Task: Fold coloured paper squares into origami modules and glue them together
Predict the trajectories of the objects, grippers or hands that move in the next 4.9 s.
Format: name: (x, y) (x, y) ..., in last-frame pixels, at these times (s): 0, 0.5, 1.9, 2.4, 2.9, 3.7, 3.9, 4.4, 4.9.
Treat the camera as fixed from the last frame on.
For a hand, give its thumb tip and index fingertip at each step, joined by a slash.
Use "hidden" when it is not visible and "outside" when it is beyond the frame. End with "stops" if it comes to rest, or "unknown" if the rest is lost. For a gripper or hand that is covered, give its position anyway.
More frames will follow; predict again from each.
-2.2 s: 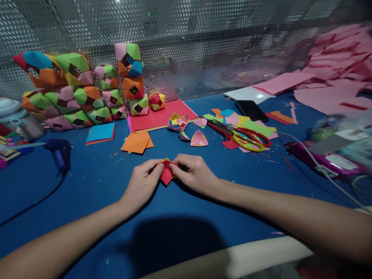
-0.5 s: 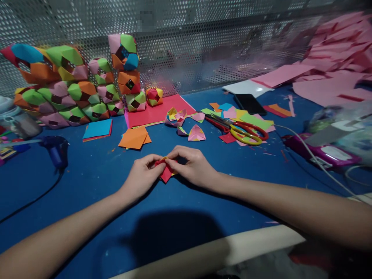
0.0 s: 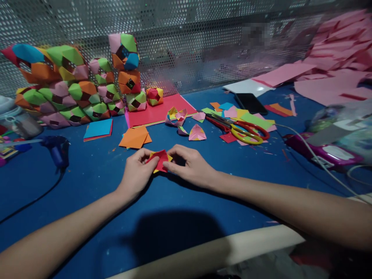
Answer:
red and yellow origami module: (160, 161) (163, 167) (174, 237) hidden (83, 206) (119, 182) (119, 186) (122, 186) (123, 186)
blue hot glue gun: (56, 147) (56, 147) (56, 147) (27, 164) (63, 172) (143, 190) (142, 191) (145, 190) (146, 190)
left hand: (161, 158)/(159, 160) (163, 163)/(161, 164) outside/(190, 252) unknown
right hand: (165, 164)/(168, 163) (166, 160)/(174, 169) (49, 172)/(59, 166) (53, 165)/(60, 158) (101, 167)/(104, 163) (149, 196)/(147, 194) (148, 198)/(149, 199) stops

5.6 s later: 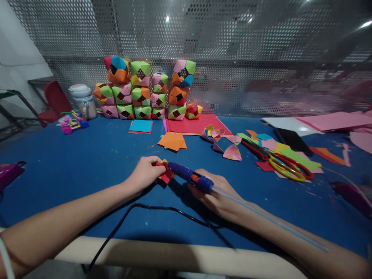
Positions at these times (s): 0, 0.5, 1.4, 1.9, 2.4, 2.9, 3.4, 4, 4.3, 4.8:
red and yellow origami module: (166, 172) (166, 172) (165, 171) (163, 170) (170, 183) (173, 191) (176, 186) (177, 186) (177, 186) (176, 189)
blue hot glue gun: (192, 177) (192, 177) (196, 176) (200, 162) stops
left hand: (166, 170)/(165, 172) (166, 170)/(165, 173) (164, 169)/(163, 171) (164, 170)/(161, 171) (170, 181)/(168, 182) (172, 187)/(171, 186) (173, 179)/(173, 182) (175, 178)/(176, 179) (174, 178)/(175, 179) (177, 176)/(176, 181)
right hand: (193, 184)/(194, 189) (193, 185)/(193, 189) (195, 185)/(197, 189) (198, 168)/(203, 174) (209, 202)/(213, 199) (174, 184)/(175, 187) (179, 181)/(180, 184) (182, 179)/(181, 180) (184, 180)/(180, 179) (186, 181)/(179, 183)

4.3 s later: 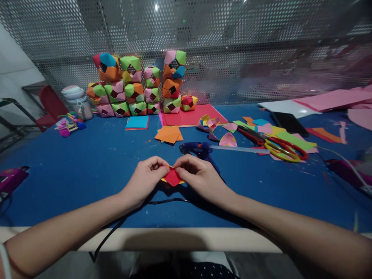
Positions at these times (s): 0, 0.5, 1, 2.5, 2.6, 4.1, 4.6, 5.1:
red and yellow origami module: (172, 177) (172, 180) (174, 182) (175, 187) (173, 187) hidden hidden hidden
small pale grey toy charm: (62, 123) (62, 123) (62, 123) (62, 123) (62, 123) (62, 124) (64, 127) (55, 135)
left hand: (169, 169)/(170, 171) (171, 168)/(171, 172) (170, 172)/(171, 175) (172, 174)/(169, 171) (158, 153)/(157, 153) (60, 120)/(56, 120) (64, 129)/(61, 128) (56, 139)/(52, 139)
right hand: (179, 171)/(175, 170) (180, 171)/(174, 174) (178, 173)/(175, 177) (176, 177)/(175, 181) (175, 178)/(176, 184) unknown

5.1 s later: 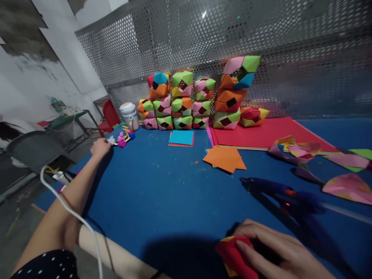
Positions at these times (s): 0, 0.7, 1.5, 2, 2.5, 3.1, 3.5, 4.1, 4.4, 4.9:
red and yellow origami module: hidden (258, 251) (252, 234) (220, 194) (219, 196) (225, 203) (222, 203) (222, 203) (221, 202) (221, 198)
blue hot glue gun: (286, 196) (286, 196) (286, 196) (286, 192) (293, 200) (271, 217) (273, 219) (273, 218) (277, 220) (298, 207)
small pale grey toy charm: (112, 141) (116, 148) stops
left hand: (112, 144)/(110, 144) (253, 217)/(249, 214) (257, 224)/(251, 219) (225, 189)/(218, 187) (221, 190)/(216, 190) (223, 198)/(223, 198) (222, 198)/(222, 198) (220, 197)/(222, 199) (220, 197)/(220, 198) (222, 193)/(218, 193)

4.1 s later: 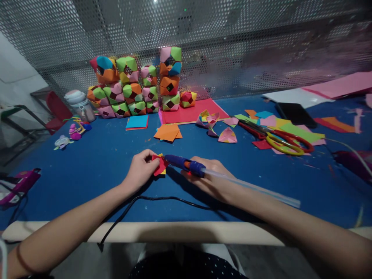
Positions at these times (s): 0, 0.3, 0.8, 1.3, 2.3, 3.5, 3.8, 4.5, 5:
red and yellow origami module: (159, 165) (159, 164) (157, 161) (163, 169) (174, 177) (176, 181) (178, 184) (177, 176) (175, 175)
blue hot glue gun: (187, 164) (187, 164) (195, 153) (195, 151) (196, 147) stops
left hand: (158, 161)/(159, 162) (157, 161)/(158, 162) (158, 157)/(156, 158) (163, 163)/(161, 163) (170, 169)/(170, 172) (173, 171)/(172, 175) (176, 172)/(176, 176) (171, 174)/(169, 176) (171, 174)/(167, 176)
right hand: (186, 176)/(189, 175) (186, 175)/(190, 176) (188, 160)/(184, 160) unknown

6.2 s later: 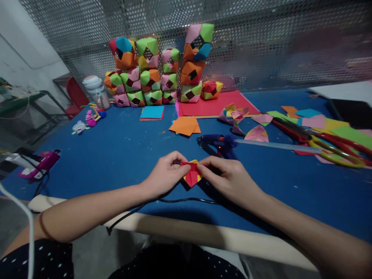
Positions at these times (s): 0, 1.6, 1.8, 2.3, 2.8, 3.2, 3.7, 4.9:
blue hot glue gun: (219, 143) (219, 143) (207, 139) (209, 138) (234, 163) (235, 184) (226, 184) (231, 189)
left hand: (193, 165)/(188, 167) (189, 167)/(187, 171) (188, 167)/(186, 171) (188, 169)/(187, 173) (188, 165)/(187, 169) (187, 163)/(187, 167) (187, 162)/(185, 167) (186, 165)/(184, 171)

